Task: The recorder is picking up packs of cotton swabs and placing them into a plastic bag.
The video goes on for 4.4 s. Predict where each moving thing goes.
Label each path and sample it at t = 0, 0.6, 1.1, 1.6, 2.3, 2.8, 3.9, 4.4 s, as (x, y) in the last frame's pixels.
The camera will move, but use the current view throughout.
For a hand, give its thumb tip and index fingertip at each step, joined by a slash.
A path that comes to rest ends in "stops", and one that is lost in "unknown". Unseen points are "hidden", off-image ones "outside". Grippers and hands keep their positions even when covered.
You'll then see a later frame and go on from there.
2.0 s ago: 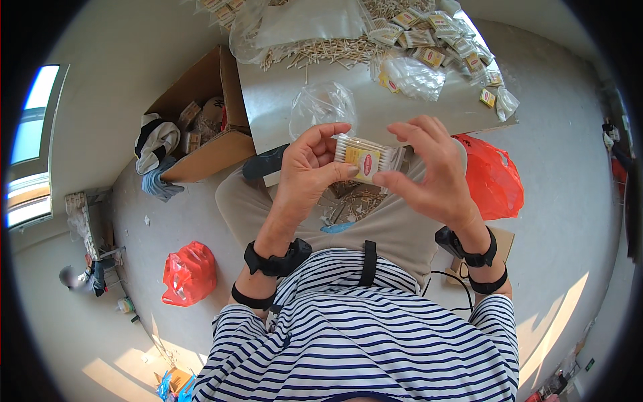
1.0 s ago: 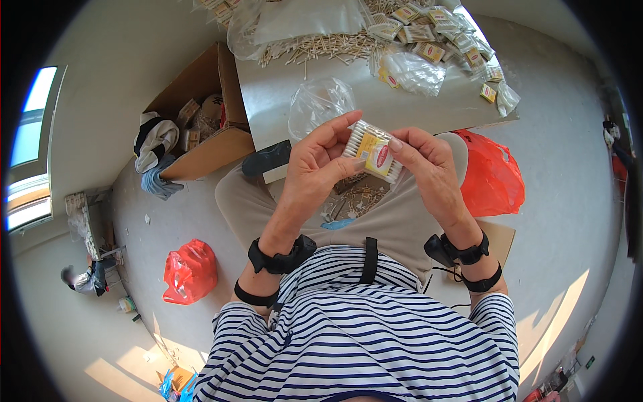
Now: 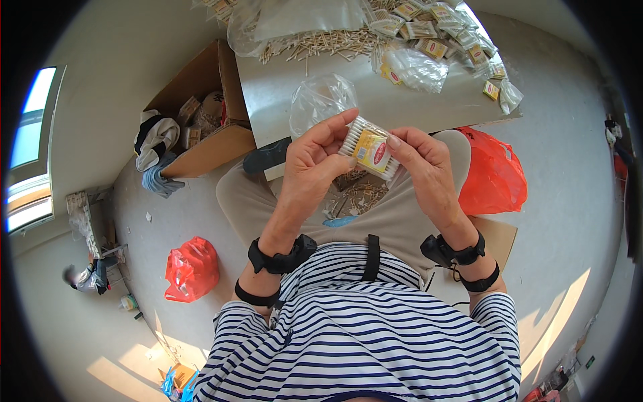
cotton swab pack with yellow label: (371, 149) (372, 142) (371, 144) (368, 145) (367, 146) (368, 148) (342, 160) (328, 173)
left hand: (352, 163)/(356, 114) (355, 155)/(355, 113) (351, 155)/(354, 116) (349, 152)/(351, 117) (347, 153)/(350, 119) (346, 147)/(349, 122) (338, 170)/(338, 164) (337, 179)/(338, 175)
right hand: (394, 139)/(381, 142) (395, 137)/(383, 139) (396, 137)/(382, 139) (393, 140)/(380, 141) (391, 140)/(377, 142) (382, 152)/(376, 144) (373, 175)/(374, 130) (349, 186)/(339, 156)

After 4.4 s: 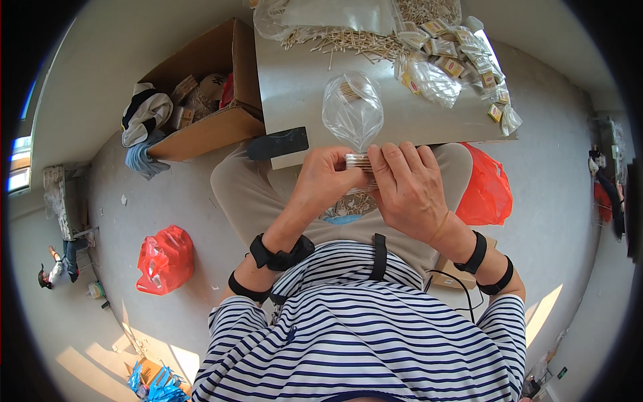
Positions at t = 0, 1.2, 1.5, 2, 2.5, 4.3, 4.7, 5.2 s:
cotton swab pack with yellow label: (360, 166) (342, 111) (340, 109) (345, 104) (350, 109) (340, 116) (337, 112) (343, 113)
clear plastic bag: (353, 109) (338, 89) (335, 91) (336, 98) (354, 101) (369, 128) stops
left hand: (366, 173)/(365, 170) (334, 113)/(334, 124) (344, 117)/(339, 122) (351, 132)/(339, 139) (355, 133)/(357, 141) (336, 110)/(333, 103) (354, 144)/(343, 145) (374, 169)/(375, 172)
right hand: (383, 181)/(379, 150) (370, 120)/(362, 108) (371, 112)/(364, 104) (361, 115)/(360, 103) (367, 121)/(365, 116) (371, 137)/(353, 117) (363, 140)/(348, 116) (362, 132)/(346, 109)

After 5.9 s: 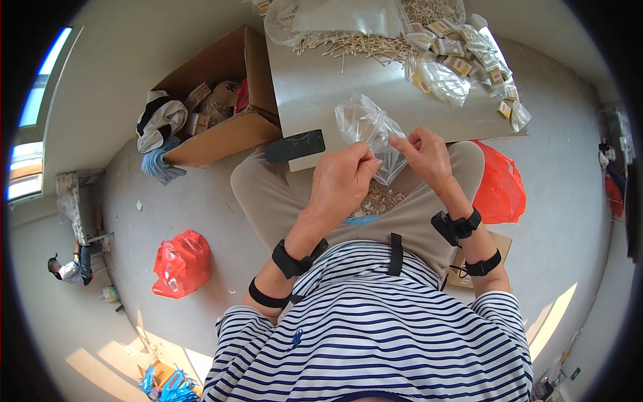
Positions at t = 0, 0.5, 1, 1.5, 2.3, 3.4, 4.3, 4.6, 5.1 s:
cotton swab pack with yellow label: (354, 119) (357, 113) (351, 119) (356, 122) (354, 123) (362, 113) (369, 122) (368, 121) (377, 122)
clear plastic bag: (370, 133) (354, 128) (354, 121) (368, 119) (365, 116) (369, 118) (374, 110) (374, 109) (379, 111)
left hand: (376, 164)/(369, 164) (366, 132)/(362, 131) (355, 133)/(351, 129) (360, 133)/(361, 128) (348, 115)/(352, 115) (353, 137)/(344, 133) (383, 128)/(367, 119) (388, 125)/(373, 116) (387, 120)/(375, 114)
right hand: (396, 138)/(411, 140) (382, 129)/(388, 137) (376, 129)/(381, 142) (365, 118)/(372, 130) (369, 116)/(375, 135) (375, 129)/(370, 123) (388, 125)/(377, 121) (392, 122)/(379, 116) (395, 125)/(384, 120)

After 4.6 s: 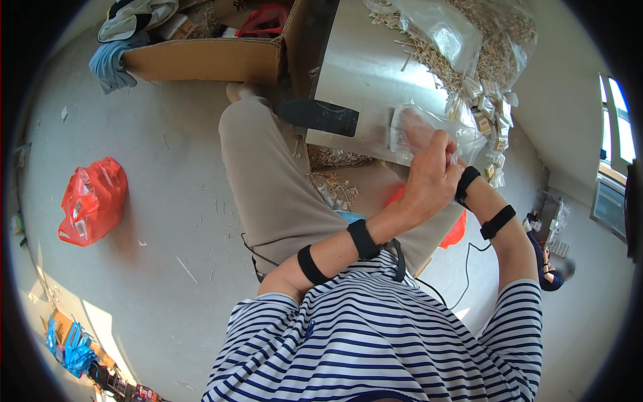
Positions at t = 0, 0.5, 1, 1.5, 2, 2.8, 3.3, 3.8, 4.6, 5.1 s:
cotton swab pack with yellow label: (403, 129) (403, 130) (404, 130) (400, 125) (406, 127) (417, 131) (406, 127) (423, 124) (414, 114) (403, 106)
clear plastic bag: (432, 132) (431, 133) (429, 132) (426, 128) (443, 140) (422, 143) (402, 133) (426, 128) (405, 85) (394, 77)
left hand: (457, 165)/(450, 149) (462, 163)/(455, 151) (456, 165)/(452, 153) (453, 163)/(449, 151) (460, 155)/(447, 135) (402, 155)/(411, 94) (405, 158)/(410, 104) (416, 136)/(413, 117) (413, 92)/(435, 92) (403, 84)/(420, 84)
right hand: (428, 144)/(415, 131) (420, 144)/(409, 132) (419, 134)/(409, 118) (420, 123)/(409, 111) (452, 145)/(444, 139) (408, 148)/(424, 128) (415, 149)/(422, 135) (422, 139)/(428, 132) (451, 157)/(453, 151) (446, 158)/(446, 153)

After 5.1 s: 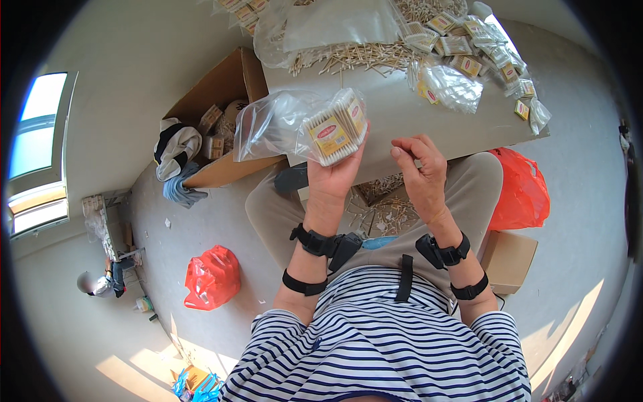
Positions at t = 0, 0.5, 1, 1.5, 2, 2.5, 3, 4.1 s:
cotton swab pack with yellow label: (330, 137) (365, 120) (358, 127) (370, 131) (366, 133) (382, 136) (367, 134) (384, 143)
clear plastic bag: (299, 126) (388, 117) (382, 121) (381, 131) (387, 138) (404, 136) (384, 134) (355, 143)
left hand: (309, 123)/(332, 105) (369, 126)/(352, 103) (371, 155)/(337, 123) (348, 142)/(339, 126) (361, 145)/(359, 129) (373, 169)/(373, 168) (341, 148)/(340, 139) (378, 139)/(379, 138)
right hand: (397, 151)/(397, 145) (418, 151)/(416, 148) (413, 120)/(416, 124) (429, 136)/(434, 142) (395, 148)/(385, 146) (400, 144)/(393, 137) (418, 135)/(407, 127) (400, 125)/(400, 126)

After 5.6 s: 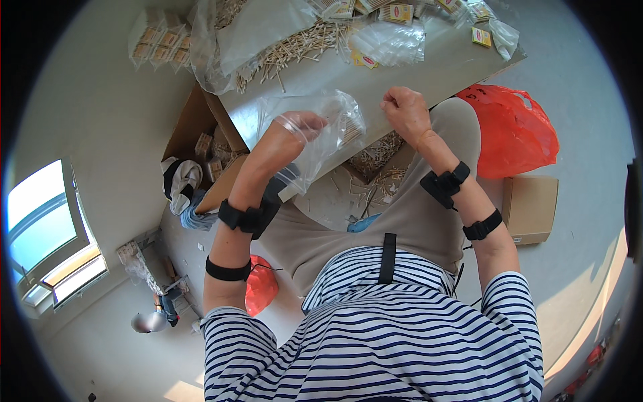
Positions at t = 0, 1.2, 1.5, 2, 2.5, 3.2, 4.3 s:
cotton swab pack with yellow label: (347, 126) (337, 114) (335, 116) (318, 127) stops
cotton swab pack with yellow label: hidden outside outside (446, 59) (438, 41) (435, 55) (428, 42)
cotton swab pack with yellow label: hidden outside (409, 3) (439, 23) stops
left hand: (317, 134)/(323, 129) (279, 158)/(280, 154) (277, 152)/(278, 149) (281, 146)/(282, 142) (285, 146)/(285, 143) stops
right hand: (385, 101)/(389, 101) (420, 14)/outside (416, 22)/outside (453, 82)/(464, 53) (433, 64)/(440, 42) (437, 73)/(442, 49) (421, 63)/(431, 46)

